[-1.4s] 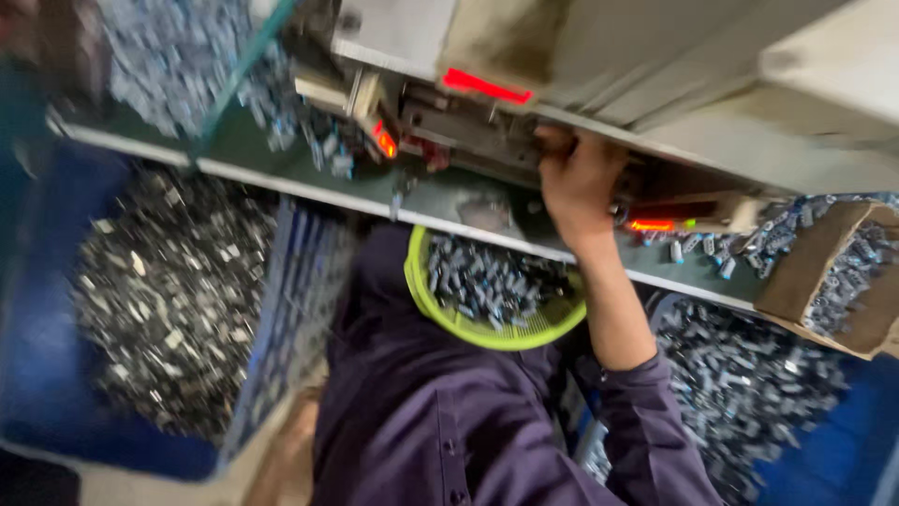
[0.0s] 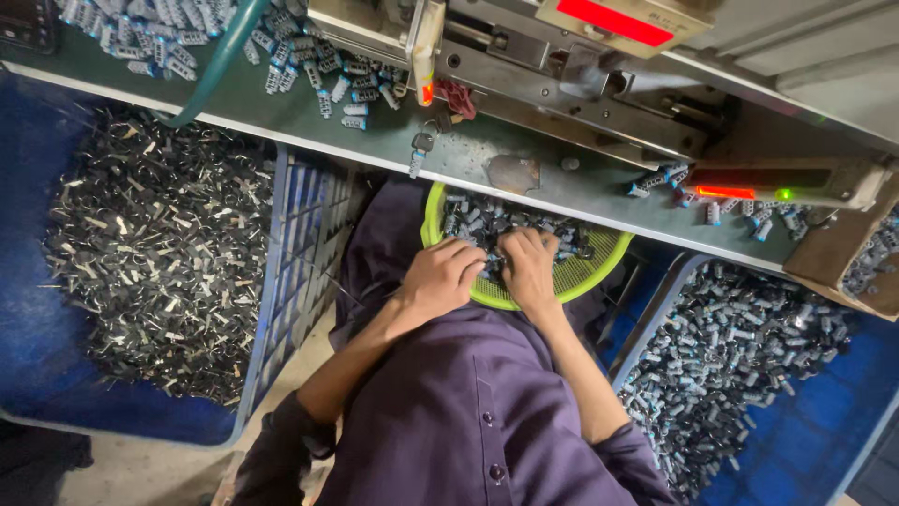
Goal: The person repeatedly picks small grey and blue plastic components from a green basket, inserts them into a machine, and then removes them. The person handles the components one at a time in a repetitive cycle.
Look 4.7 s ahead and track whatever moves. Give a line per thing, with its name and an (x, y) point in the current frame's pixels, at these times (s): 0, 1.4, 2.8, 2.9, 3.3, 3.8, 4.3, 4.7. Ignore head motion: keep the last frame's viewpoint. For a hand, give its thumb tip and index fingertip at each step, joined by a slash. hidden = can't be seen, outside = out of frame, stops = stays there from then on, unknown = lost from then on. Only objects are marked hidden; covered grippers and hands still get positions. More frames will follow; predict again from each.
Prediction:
grey and blue lock cylinder: hidden hidden hidden hidden (506, 249) (505, 269) (517, 256) (593, 145)
black-headed key: hidden hidden hidden hidden (472, 260) (491, 266) (481, 311) hidden
right hand: (506, 253)/(498, 242) (506, 270)/(494, 248) (504, 259)/(512, 254) (504, 259)/(511, 254) (501, 255)/(517, 256) (510, 277)/(528, 256) (516, 271)/(526, 255) (593, 160)/(618, 151)

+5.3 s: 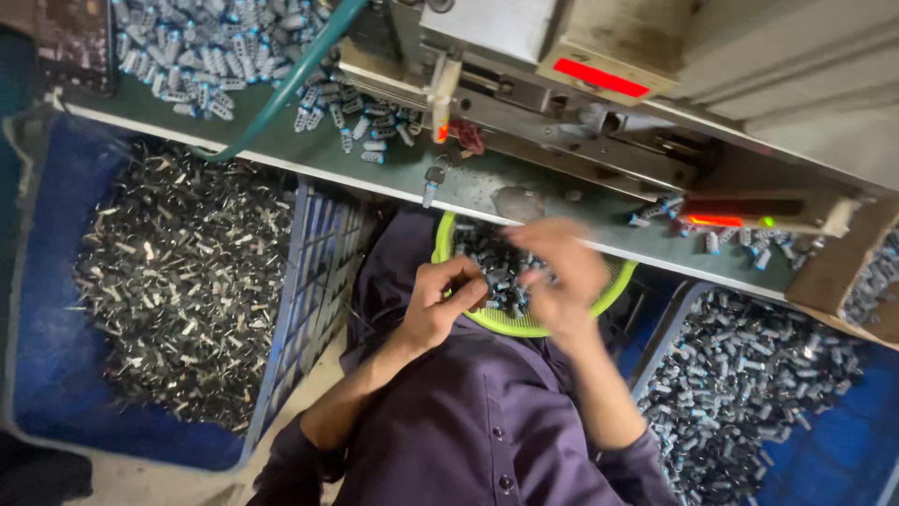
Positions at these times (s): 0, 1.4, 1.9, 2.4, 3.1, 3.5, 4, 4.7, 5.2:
grey and blue lock cylinder: hidden hidden hidden (518, 288) (534, 283) (576, 209) hidden hidden hidden
black-headed key: hidden hidden hidden (498, 278) (513, 298) hidden hidden hidden hidden
grey and blue lock cylinder: hidden hidden hidden hidden hidden hidden hidden (470, 266) (520, 228)
left hand: (485, 285)/(483, 292) (458, 296)/(458, 280) (482, 243)/(487, 236) (508, 294)/(519, 281) (518, 297)/(515, 289) (481, 276)/(484, 280) (483, 284)/(483, 289) (460, 259)/(463, 250) (416, 300)/(437, 283)
right hand: (520, 264)/(522, 245) (616, 121)/(618, 125) (576, 232)/(572, 238) (521, 283)/(526, 271) (538, 278)/(544, 274) (570, 220)/(585, 214) (546, 155)/(558, 137) (484, 272)/(487, 259) (519, 230)/(540, 230)

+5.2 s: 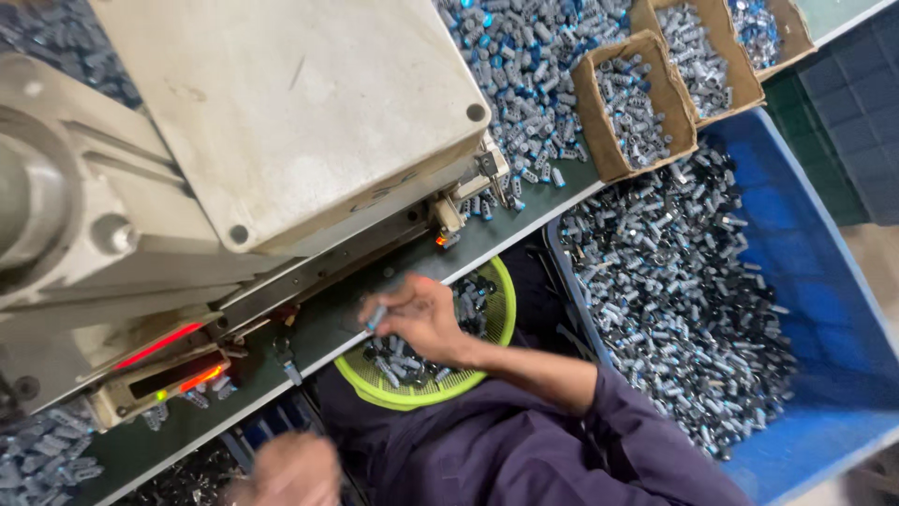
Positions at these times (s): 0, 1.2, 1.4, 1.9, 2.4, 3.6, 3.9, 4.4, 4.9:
grey and blue lock cylinder: hidden (389, 370) (373, 371) (393, 363) (428, 346) (428, 301) hidden hidden hidden
left hand: (325, 470)/(330, 440) (391, 372)/(386, 360) (383, 366)/(380, 351) (403, 366)/(392, 357) (415, 363)/(401, 354) (400, 369)/(395, 358) (375, 372)/(394, 372) (353, 391)/(376, 385) (401, 368)/(391, 357)
right hand: (378, 319)/(391, 305) (426, 367)/(414, 334) (433, 375)/(406, 354) (446, 346)/(439, 334) (442, 343)/(443, 331) (427, 305)/(442, 287) (350, 225)/(332, 233) (395, 371)/(373, 334) (418, 344)/(426, 327)

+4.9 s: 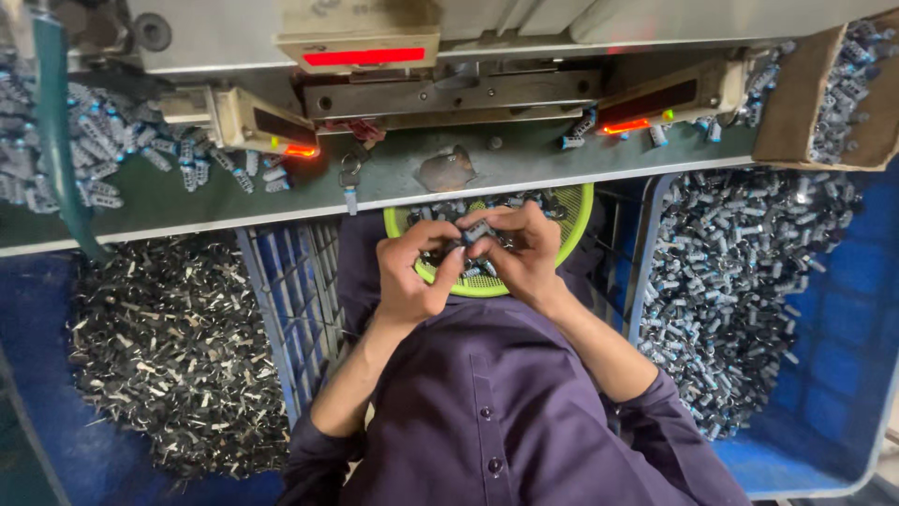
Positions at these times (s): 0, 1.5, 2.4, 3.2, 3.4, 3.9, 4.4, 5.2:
grey and blue lock cylinder: hidden hidden hidden hidden hidden (470, 229) (511, 200) hidden
left hand: (459, 250)/(455, 235) (476, 273)/(491, 271) (459, 258)/(468, 245) (422, 252)/(435, 268) (420, 253)/(429, 263) (447, 244)/(439, 235) (399, 283)/(411, 280) (453, 253)/(446, 245)
right hand: (476, 235)/(496, 222) (494, 185)/(486, 176) (485, 248)/(498, 237) (478, 58)/(469, 63) (480, 189)/(471, 180) (472, 236)/(476, 215) (502, 203)/(536, 177) (495, 57)/(483, 62)

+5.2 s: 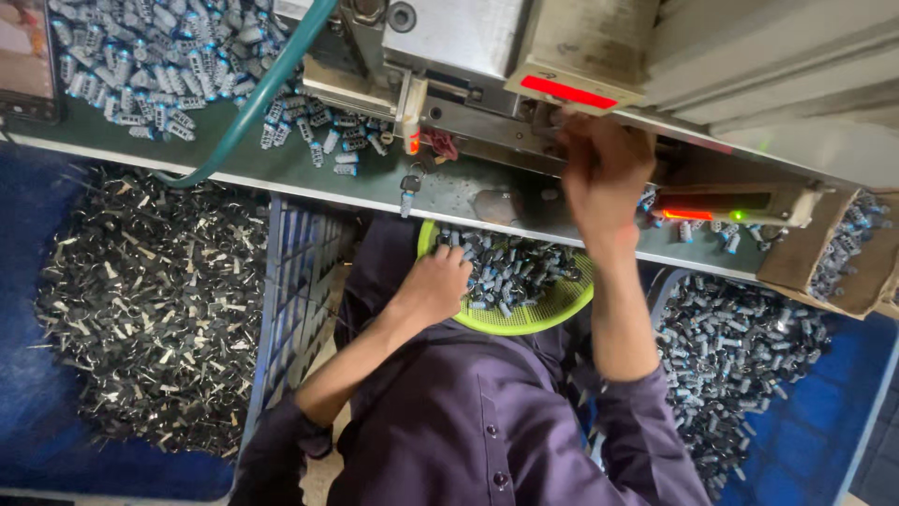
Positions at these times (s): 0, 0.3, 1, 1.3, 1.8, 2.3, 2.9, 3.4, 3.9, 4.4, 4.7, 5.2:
grey and blue lock cylinder: hidden hidden (497, 289) (507, 279) (541, 258) (558, 118) hidden hidden hidden hidden hidden hidden
grey and blue lock cylinder: hidden hidden hidden hidden hidden hidden hidden hidden hidden (520, 292) (524, 291) (596, 264)
black-headed key: hidden hidden hidden hidden hidden hidden hidden hidden hidden (478, 285) (482, 289) (498, 299)
left hand: (467, 286)/(463, 276) (456, 281)/(454, 278) (484, 287)/(481, 271) (487, 286)/(486, 282) (484, 291)/(484, 284) (385, 303)/(398, 304) (467, 287)/(473, 277) (463, 289)/(472, 283) (481, 292)/(475, 279) (505, 291)/(500, 284) (504, 291)/(504, 283) (488, 297)/(490, 289)
right hand: (580, 131)/(569, 132) (503, 287)/(497, 287) (493, 294)/(493, 273) (504, 283)/(513, 271) (539, 255)/(560, 258) (573, 116)/(577, 121) (525, 265)/(512, 262) (486, 308)/(494, 289) (511, 317)/(510, 306) (520, 294)/(533, 288) (520, 293)/(540, 287) (588, 256)/(628, 262)

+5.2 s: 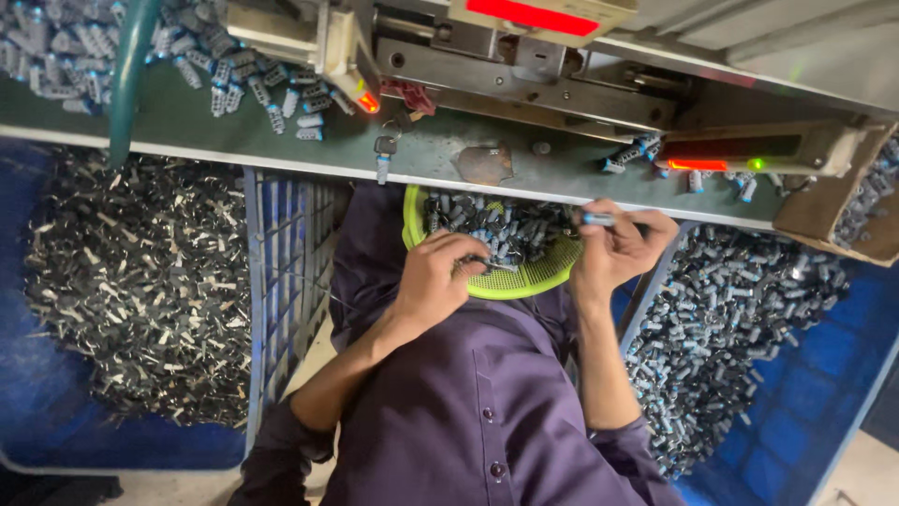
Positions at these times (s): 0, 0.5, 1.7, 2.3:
grey and blue lock cylinder: hidden hidden (484, 248) (550, 216)
left hand: (481, 262)/(483, 252) (479, 265)/(479, 281) (468, 265)/(466, 255) (492, 257)/(490, 241)
right hand: (588, 211)/(632, 215) (560, 55)/(565, 55) (482, 247)/(512, 230) (554, 214)/(585, 217)

